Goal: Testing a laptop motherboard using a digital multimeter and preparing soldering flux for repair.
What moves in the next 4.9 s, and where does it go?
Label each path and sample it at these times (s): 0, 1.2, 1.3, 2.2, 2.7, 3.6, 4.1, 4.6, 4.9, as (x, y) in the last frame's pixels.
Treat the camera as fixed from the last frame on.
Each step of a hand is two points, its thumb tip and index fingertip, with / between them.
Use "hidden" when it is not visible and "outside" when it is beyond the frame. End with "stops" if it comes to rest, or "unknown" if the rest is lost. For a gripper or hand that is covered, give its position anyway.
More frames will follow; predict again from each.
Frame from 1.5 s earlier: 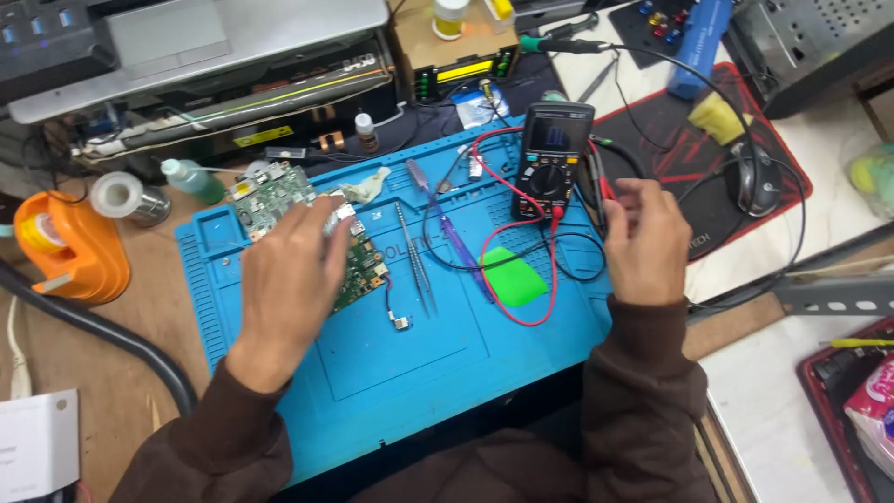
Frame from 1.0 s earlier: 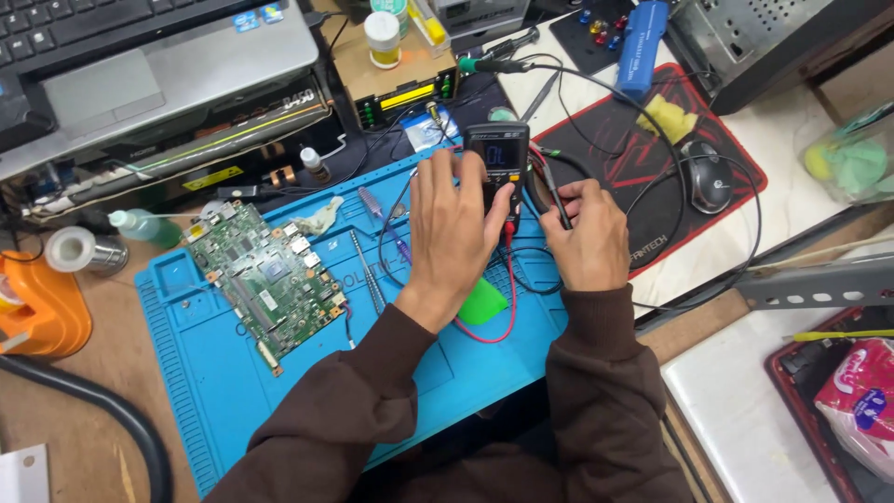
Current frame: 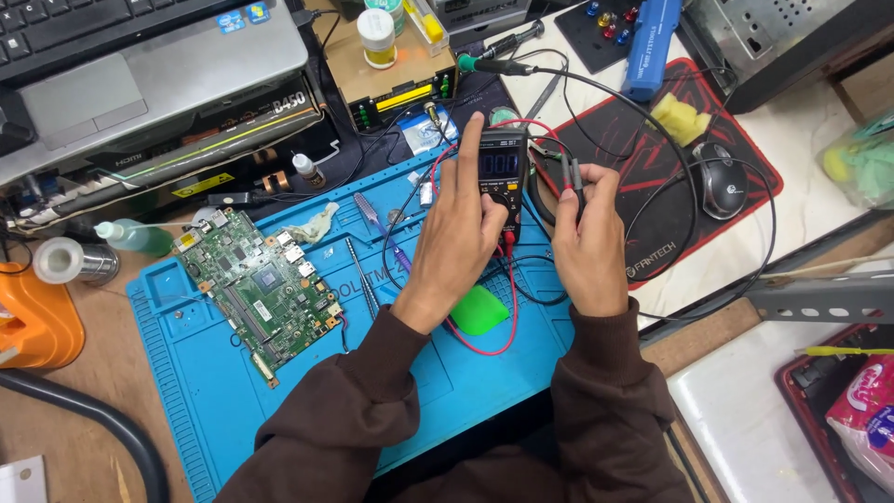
red multimeter probe: (566, 177) (522, 211) (522, 210) (571, 202) (571, 188) (567, 189) (558, 151) (356, 267) (243, 380)
black multimeter probe: (577, 184) (531, 221) (530, 221) (579, 203) (580, 188) (575, 189) (566, 156) (378, 295) (260, 352)
left hand: (486, 202)/(476, 115) (467, 211)/(484, 109) (469, 210)/(483, 105) (478, 204)/(483, 107) (473, 187)/(479, 105) (474, 182)/(481, 104) (457, 190)/(460, 126) (254, 265)/(242, 235) (229, 348)/(216, 330)
right hand: (573, 191)/(575, 173) (495, 207)/(499, 201) (494, 207)/(500, 205) (521, 190)/(526, 191) (531, 182)/(529, 171) (522, 187)/(524, 172) (548, 149)/(541, 133) (364, 272)/(332, 266) (256, 347)/(206, 360)

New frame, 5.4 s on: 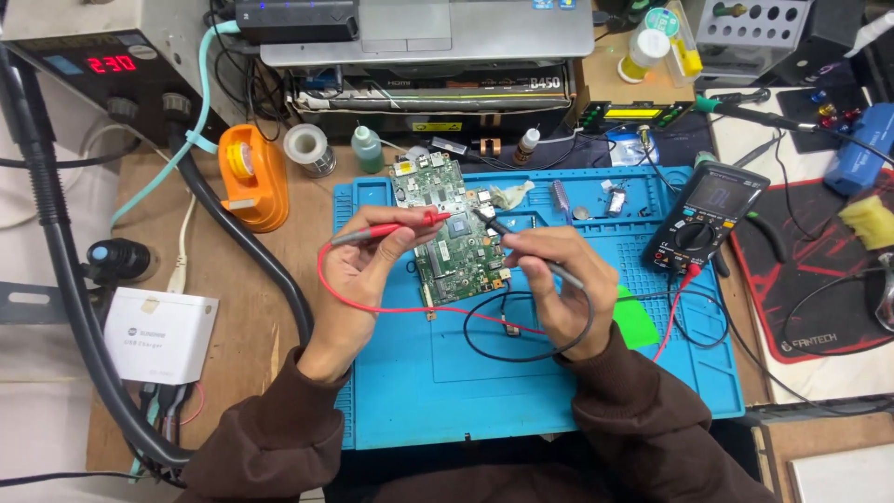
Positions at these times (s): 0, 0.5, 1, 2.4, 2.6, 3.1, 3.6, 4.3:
red multimeter probe: (394, 228) (411, 215) (419, 225) (503, 311) (510, 313) (563, 238) (554, 221) (584, 214)
black multimeter probe: (528, 249) (550, 244) (516, 258) (470, 301) (480, 296) (443, 227) (433, 191) (452, 206)
left hand: (410, 224)/(423, 221) (429, 213)/(438, 205) (437, 225)/(452, 219) (498, 333)/(504, 328) (512, 337)/(498, 324) (451, 225)/(426, 200) (439, 191)/(450, 195) (475, 214)/(479, 206)
right hand: (524, 258)/(509, 240) (553, 239)/(542, 232) (512, 251)/(494, 240) (506, 303)/(522, 226) (515, 322)/(500, 302) (543, 239)/(571, 230) (527, 246)/(525, 235) (544, 215)/(559, 220)

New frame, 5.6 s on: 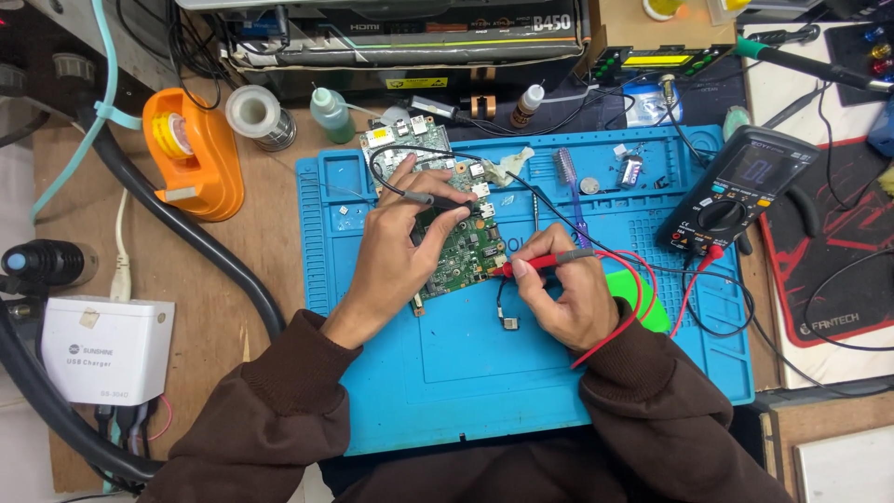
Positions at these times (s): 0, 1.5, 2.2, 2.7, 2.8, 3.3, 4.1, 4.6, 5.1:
red multimeter probe: (541, 261) (526, 297) (518, 311) (533, 278) (531, 279) (527, 279) (542, 211) stops
black multimeter probe: (437, 201) (438, 201) (437, 201) (437, 201) (438, 201) (438, 201) (373, 218) (419, 272) (423, 276)
left hand: (467, 210)/(469, 203) (467, 211)/(467, 206) (467, 211)/(470, 205) (466, 212)/(468, 206) (468, 211)/(468, 206) (467, 212)/(470, 207) (404, 226)/(409, 220) (450, 278)/(455, 273) (449, 277)/(454, 272)
right hand: (519, 262)/(518, 262) (497, 292)/(502, 291) (490, 300)/(498, 305) (509, 272)/(509, 276) (504, 274)/(507, 276) (499, 277)/(505, 280) (519, 209)/(516, 208) (516, 210)/(514, 206) (512, 214)/(512, 208)

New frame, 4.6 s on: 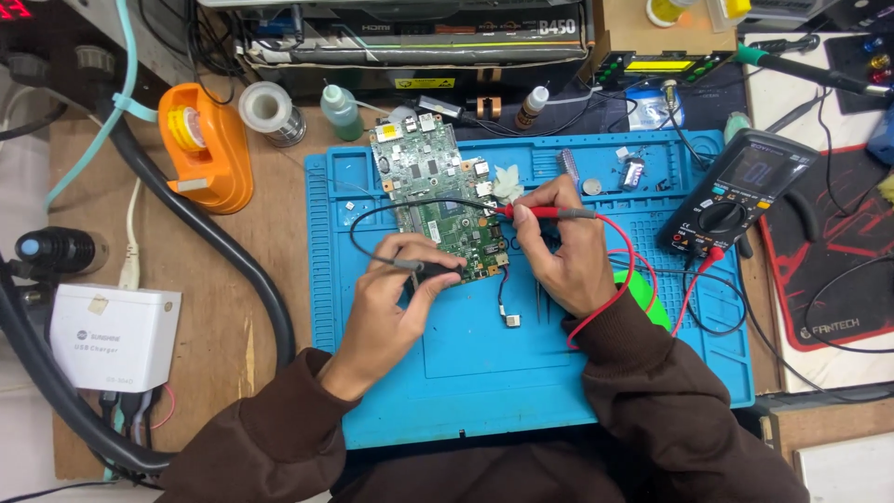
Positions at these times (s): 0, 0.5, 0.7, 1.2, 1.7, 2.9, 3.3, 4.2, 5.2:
red multimeter probe: (545, 212) (542, 215) (544, 215) (540, 215) (534, 223) (460, 197) (442, 205) (443, 199) (447, 177)
black multimeter probe: (425, 267) (428, 271) (432, 268) (432, 265) (403, 229) (341, 165) stops
left hand: (455, 274)/(460, 269) (454, 273)/(459, 268) (458, 271)/(460, 266) (461, 272)/(463, 269) (422, 240)/(436, 238) (359, 173)/(368, 162) (358, 174)/(369, 164) stops
right hand: (520, 209)/(518, 205) (517, 213)/(517, 207) (518, 211)/(518, 205) (518, 213)/(516, 209) (513, 222)/(513, 215) (441, 201)/(440, 189) (424, 205)/(418, 200) (423, 200)/(418, 198) (423, 179)/(421, 178)

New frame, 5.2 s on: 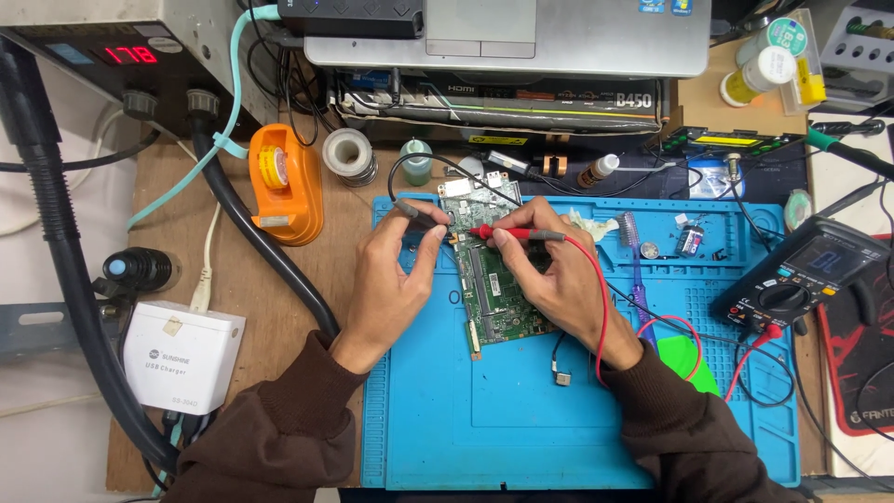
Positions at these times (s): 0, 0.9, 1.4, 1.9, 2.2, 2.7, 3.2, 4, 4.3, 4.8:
red multimeter probe: (517, 233) (516, 235) (515, 235) (513, 234) (510, 240) (508, 245) (529, 239) (521, 259) (548, 247) (574, 253)
right hand: (493, 233)/(490, 231) (494, 234)/(489, 230) (494, 236)/(489, 229) (493, 235)/(490, 229) (488, 241)/(483, 234) (485, 242)/(481, 235) (513, 236)/(511, 227) (498, 257)/(497, 255) (528, 241)/(525, 239) (553, 250)/(552, 247)

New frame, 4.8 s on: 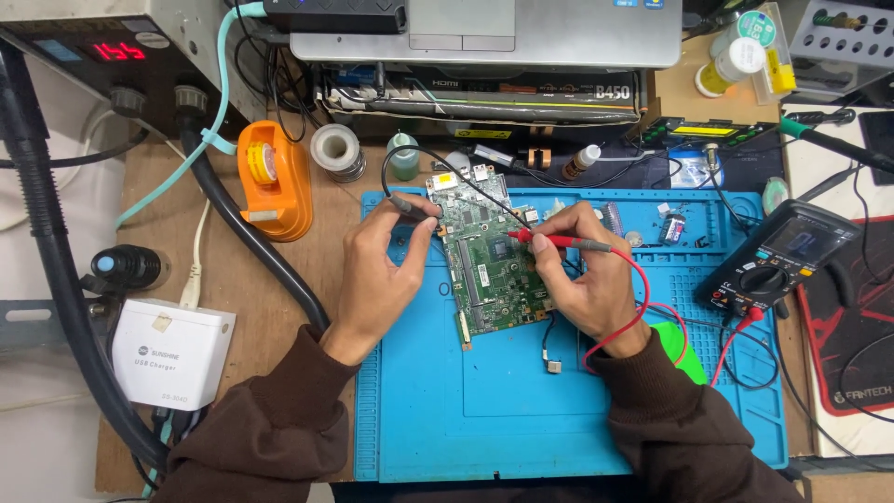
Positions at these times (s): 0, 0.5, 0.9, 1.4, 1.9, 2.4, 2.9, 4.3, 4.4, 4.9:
red multimeter probe: (559, 240) (539, 238) (538, 237) (537, 239) (572, 243) (598, 287) (599, 286) (581, 300) (580, 300) (591, 267)
black multimeter probe: (413, 210) (412, 210) (412, 211) (412, 212) (408, 216) (501, 237) (509, 242) stops
left hand: (427, 221)/(438, 213) (427, 220)/(438, 214) (427, 222)/(438, 215) (427, 223)/(438, 216) (428, 224)/(440, 216) (514, 251)/(533, 242) (524, 251)/(540, 245) (526, 255)/(541, 254) stops
right hand: (538, 238)/(537, 235) (521, 238)/(519, 232) (519, 234)/(515, 230) (519, 237)/(514, 234) (555, 238)/(548, 232) (578, 284)/(577, 280) (581, 284)/(576, 280) (557, 295)/(555, 295) (558, 294)/(555, 296) (580, 256)/(566, 268)

